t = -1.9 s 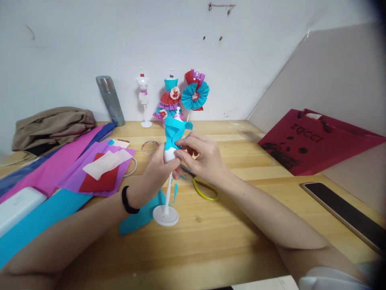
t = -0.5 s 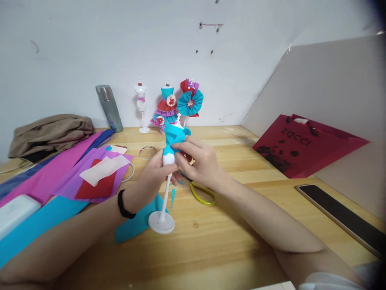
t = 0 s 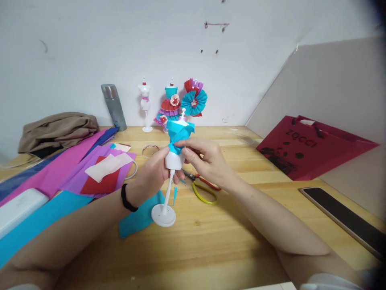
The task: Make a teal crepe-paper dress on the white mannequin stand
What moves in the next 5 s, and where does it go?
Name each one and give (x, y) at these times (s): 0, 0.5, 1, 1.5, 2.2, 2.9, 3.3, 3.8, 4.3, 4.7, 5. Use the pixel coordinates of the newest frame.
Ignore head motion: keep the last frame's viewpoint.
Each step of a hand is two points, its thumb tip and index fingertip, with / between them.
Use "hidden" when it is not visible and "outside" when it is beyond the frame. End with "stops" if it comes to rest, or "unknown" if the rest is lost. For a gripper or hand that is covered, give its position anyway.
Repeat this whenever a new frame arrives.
white mannequin stand with teal paper bodice: (174, 161) (170, 153) (161, 142) (153, 141) (161, 147) (163, 150) (166, 149) (170, 152) stops
scissors with red and yellow handles: (196, 180) (196, 180) (195, 180) (196, 179) (196, 155) (195, 156) (194, 154) (191, 155) stops
left hand: (175, 146)/(181, 160) (166, 134)/(179, 145) (158, 129)/(163, 136) (147, 132)/(157, 133) (156, 136)/(163, 140) (160, 136)/(174, 144) (161, 139)/(171, 142) (165, 142)/(172, 148) (165, 143)/(171, 146) (165, 145)/(170, 147) (164, 143)/(172, 149)
right hand: (182, 150)/(172, 151) (185, 144)/(182, 151) (200, 189)/(202, 182) (203, 187)/(206, 185) (194, 165)/(195, 152) (189, 167)/(184, 150) (185, 162)/(185, 150) (184, 162)/(183, 150) (186, 162)/(183, 152) (187, 161)/(183, 153) (190, 159)/(184, 154)

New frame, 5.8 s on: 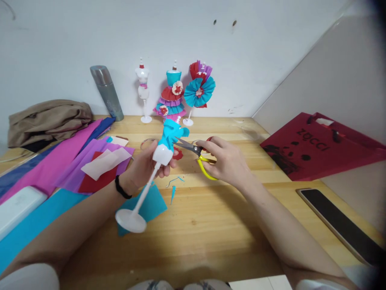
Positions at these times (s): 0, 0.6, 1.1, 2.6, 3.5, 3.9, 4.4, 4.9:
white mannequin stand with teal paper bodice: (162, 155) (154, 155) (155, 158) (144, 150) (144, 152) stops
scissors with red and yellow handles: (200, 151) (212, 155) (205, 156) (193, 150) (193, 151) stops
left hand: (160, 139)/(174, 156) (159, 140)/(167, 165) (162, 142)/(166, 168) (151, 135)/(156, 161) (152, 136)/(156, 163) (152, 137)/(154, 165) stops
right hand: (197, 158)/(194, 148) (214, 158)/(205, 150) (210, 160)/(199, 154) (198, 155)/(187, 148) (198, 154)/(187, 148) (199, 154)/(187, 150) (196, 156)/(189, 152) (199, 157)/(188, 153)

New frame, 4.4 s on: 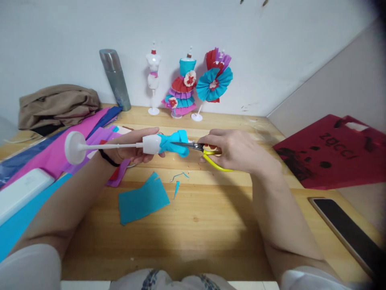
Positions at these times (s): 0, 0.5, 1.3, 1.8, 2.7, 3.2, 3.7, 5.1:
scissors with red and yellow handles: (202, 147) (201, 149) (200, 150) (201, 150) (200, 150) (199, 155) hidden (200, 161)
left hand: (159, 129)/(161, 158) (162, 130)/(162, 159) (164, 132)/(163, 160) (164, 131)/(163, 159) (164, 132)/(162, 159) (164, 135)/(161, 161) (164, 135)/(161, 162) (160, 126)/(158, 151)

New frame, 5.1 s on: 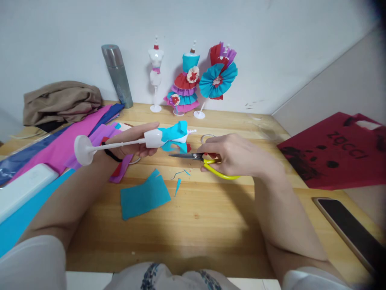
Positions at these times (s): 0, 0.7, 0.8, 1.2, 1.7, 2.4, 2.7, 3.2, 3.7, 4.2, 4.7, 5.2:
white mannequin stand with teal paper bodice: (153, 139) (161, 127) (164, 131) (179, 145) (169, 139) (176, 151) (178, 153) (178, 153) (178, 146) (181, 148) (189, 147) (186, 143)
scissors with red and yellow handles: (201, 158) (175, 183) (178, 183) stops
left hand: (162, 123)/(160, 148) (159, 110)/(167, 130) (165, 114)/(172, 132) (184, 139)/(186, 146) (167, 127)/(182, 131) (173, 142)/(180, 139) (176, 143)/(183, 142) (179, 142)/(182, 143) (189, 145)/(184, 145) (185, 152)/(179, 150) (201, 152)/(194, 138) (196, 146)/(188, 146)
right hand: (205, 161)/(202, 162) (181, 176)/(182, 180) (178, 156)/(178, 159) (189, 134)/(196, 141) (189, 145)/(187, 149) (185, 147)/(175, 141) (189, 143)/(179, 142) (186, 145)/(176, 141) (183, 152)/(175, 132) (176, 152)/(182, 140) (194, 131)/(190, 129) (182, 145)/(187, 129)

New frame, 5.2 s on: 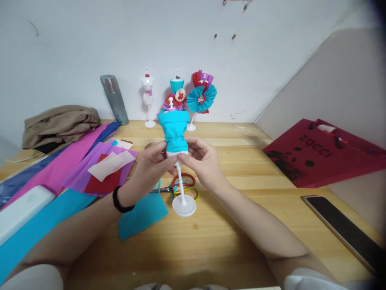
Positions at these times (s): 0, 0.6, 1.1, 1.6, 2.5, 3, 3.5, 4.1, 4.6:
white mannequin stand with teal paper bodice: (177, 155) (175, 156) (176, 159) (175, 163) (198, 140) (190, 143) (178, 152) stops
scissors with red and yellow handles: (173, 189) (173, 189) (173, 189) (173, 189) (182, 192) (181, 199) stops
left hand: (186, 157)/(180, 158) (182, 150)/(175, 160) (181, 151)/(178, 162) (179, 155)/(174, 168) (181, 187)/(178, 190) (166, 180)/(168, 183) unknown
right hand: (174, 157)/(178, 143) (175, 155)/(177, 144) (176, 151)/(177, 148) (176, 158)/(177, 151) (202, 135)/(203, 125) (193, 139)/(196, 130) (178, 149)/(179, 142) (183, 150)/(179, 144) (181, 148)/(179, 142)

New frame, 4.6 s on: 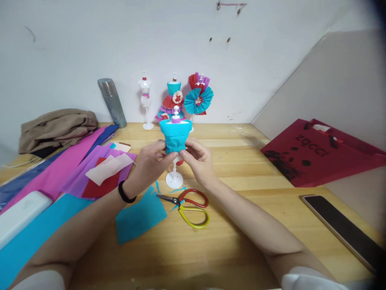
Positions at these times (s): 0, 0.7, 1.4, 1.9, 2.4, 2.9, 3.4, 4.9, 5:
left hand: (175, 153)/(172, 155) (177, 156)/(174, 159) (176, 155)/(173, 155) (177, 152)/(175, 156) (176, 152)/(173, 155) (177, 153)/(175, 154) (158, 172)/(156, 172) (120, 157)/(117, 159) (119, 160)/(115, 161)
right hand: (179, 151)/(176, 144) (181, 153)/(175, 150) (180, 153)/(176, 145) (179, 150)/(174, 146) (179, 150)/(175, 144) (179, 151)/(176, 145) (181, 149)/(179, 143) (175, 159)/(175, 156) (175, 158)/(175, 157)

